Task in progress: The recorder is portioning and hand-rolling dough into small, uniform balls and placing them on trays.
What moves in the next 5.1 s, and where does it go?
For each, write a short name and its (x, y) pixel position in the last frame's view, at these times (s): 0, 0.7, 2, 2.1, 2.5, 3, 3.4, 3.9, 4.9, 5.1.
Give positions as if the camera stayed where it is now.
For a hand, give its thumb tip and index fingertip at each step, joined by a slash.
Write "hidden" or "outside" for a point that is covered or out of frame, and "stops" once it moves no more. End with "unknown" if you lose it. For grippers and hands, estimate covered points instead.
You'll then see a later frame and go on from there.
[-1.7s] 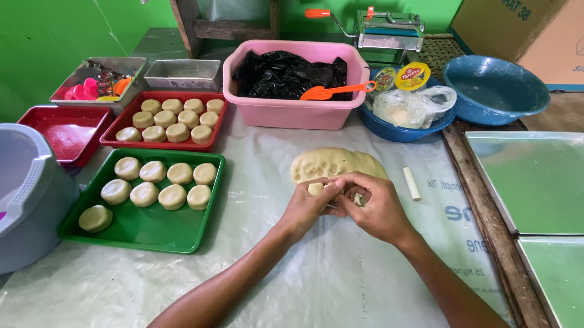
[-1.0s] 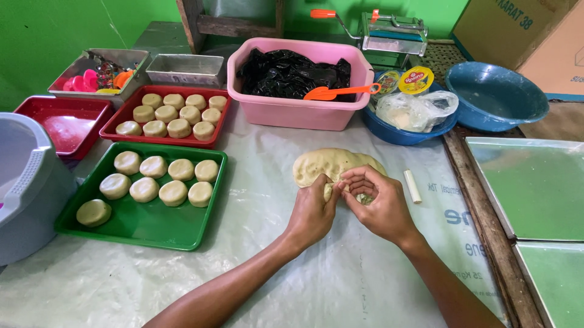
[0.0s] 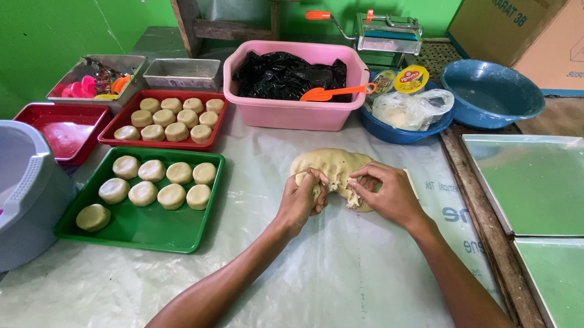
small dough ball: (315, 191) (317, 192) hidden hidden hidden (306, 196) (302, 181) (319, 183) (320, 206) (320, 211)
left hand: (317, 178)/(327, 180) (318, 175)/(321, 193) (303, 162)/(361, 179) (300, 160)/(359, 178) (280, 151)/(327, 152) (298, 160)/(318, 150) (323, 160)/(328, 168) (313, 157)/(311, 199) (270, 154)/(325, 153) (312, 206)/(329, 159)
right hand: (355, 187)/(351, 179) (337, 191)/(335, 183) (312, 203)/(314, 182) (316, 194)/(317, 189) (342, 151)/(337, 189) (292, 208)/(303, 162) (321, 192)/(329, 147) (316, 193)/(311, 163) (293, 214)/(295, 212) (306, 230)/(315, 175)

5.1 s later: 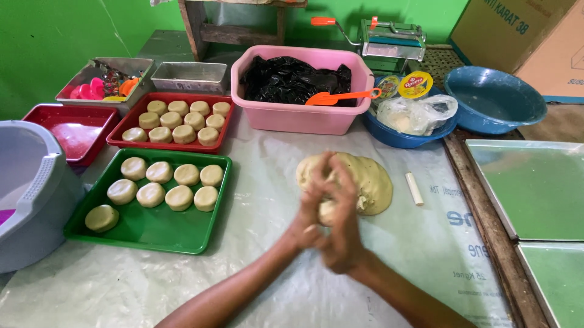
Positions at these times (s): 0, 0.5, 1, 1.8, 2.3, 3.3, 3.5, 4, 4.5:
small dough ball: (328, 211) (310, 205) hidden hidden (318, 210) (313, 194) (311, 192) (325, 178) (332, 189)
left hand: (319, 207)/(336, 160) (309, 181)/(288, 134) (323, 192)/(311, 135) (325, 193)/(306, 144) (286, 162)/(297, 150) (305, 156)/(319, 188) (304, 158)/(322, 186) (340, 175)/(329, 158) (325, 175)/(325, 155)
right hand: (314, 230)/(322, 176) (324, 221)/(314, 169) (341, 200)/(314, 181) (341, 182)/(301, 186) (321, 196)/(307, 179) (313, 209)/(311, 172) (308, 212)/(309, 172) (323, 187)/(333, 171) (320, 198)/(321, 163)

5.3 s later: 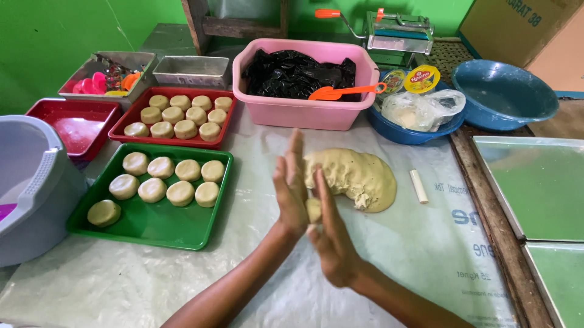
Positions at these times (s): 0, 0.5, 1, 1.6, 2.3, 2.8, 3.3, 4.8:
small dough ball: (314, 210) (343, 211) (375, 212) (368, 214) (369, 217) (365, 211) (334, 207) (377, 216)
left hand: (285, 165)/(301, 132) (354, 196)/(342, 137) (381, 238)/(365, 161) (379, 230)/(362, 160) (380, 245)/(363, 163) (356, 211)/(343, 157) (327, 191)/(314, 147) (391, 274)/(376, 171)
right hand: (315, 221)/(322, 167) (362, 184)/(341, 170) (404, 172)/(374, 135) (392, 178)/(356, 149) (391, 177)/(358, 152) (388, 185)/(364, 140) (356, 202)/(344, 154) (393, 172)/(367, 143)

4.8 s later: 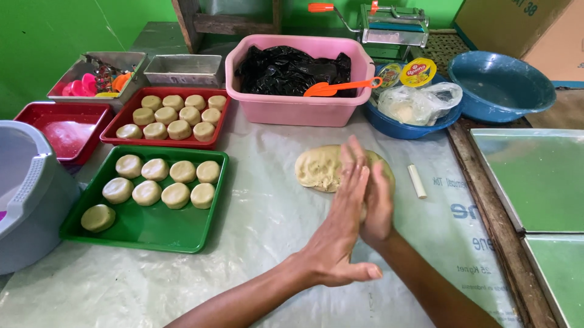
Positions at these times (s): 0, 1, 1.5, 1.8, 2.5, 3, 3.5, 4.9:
small dough ball: (363, 211) (332, 178) (323, 178) (328, 185) (325, 181) (326, 183) (337, 192) (340, 189)
left hand: (376, 272)/(361, 166) (330, 174)/(332, 173) (336, 177)/(334, 171) (340, 185)/(323, 157) (341, 188)/(323, 153) (339, 182)/(325, 153) (346, 198)/(323, 151) (348, 200)/(322, 153)
right hand: (379, 166)/(353, 136) (319, 182)/(329, 166) (317, 188)/(322, 161) (314, 199)/(317, 158) (321, 190)/(318, 163) (317, 199)/(315, 163) (317, 199)/(316, 175) (318, 200)/(320, 174)

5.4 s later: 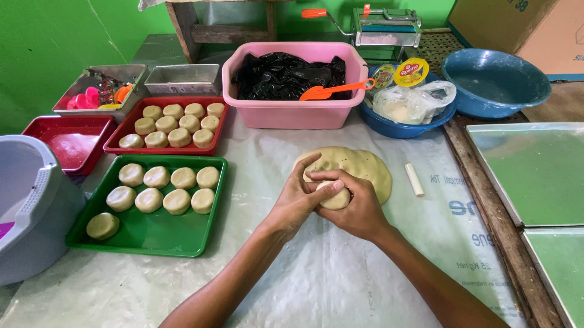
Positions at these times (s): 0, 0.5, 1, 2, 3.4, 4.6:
small dough ball: (333, 195) (330, 188) (318, 186) (316, 197) (314, 183) (334, 186)
left hand: (337, 184)/(317, 157) (335, 185)/(320, 158) (348, 196)/(338, 171) (346, 207)/(337, 195) (334, 180)/(329, 169) (341, 190)/(324, 155)
right hand: (310, 204)/(310, 177) (309, 203)/(314, 173) (312, 192)/(314, 172) (309, 196)/(304, 190) (316, 200)/(322, 155) (317, 196)/(320, 169)

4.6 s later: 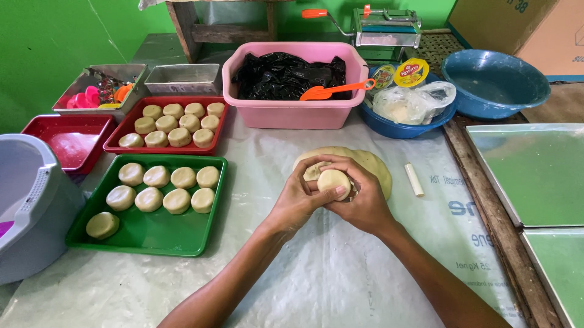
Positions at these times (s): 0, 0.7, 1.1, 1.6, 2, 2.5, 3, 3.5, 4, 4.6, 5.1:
small dough ball: (334, 185) (331, 199) (330, 192) (332, 200) (335, 194) (336, 196) (334, 196) (335, 197) (332, 191) (332, 193) (340, 190)
left hand: (341, 189)/(324, 154) (338, 190)/(321, 158) (343, 200)/(323, 156) (340, 189)/(321, 158) (347, 205)/(325, 156) (338, 187)/(317, 157) (346, 205)/(321, 157) (339, 189)/(320, 156) (342, 197)/(316, 157) (335, 185)/(316, 156) (344, 200)/(318, 158)
right hand: (317, 196)/(320, 169) (308, 211)/(310, 185) (312, 208)/(310, 179) (310, 210)/(309, 183) (312, 208)/(315, 186) (313, 207)/(315, 187) (311, 213)/(316, 194) (311, 212)/(313, 192) (312, 206)/(315, 185) (309, 208)/(313, 188) (314, 202)/(319, 181)

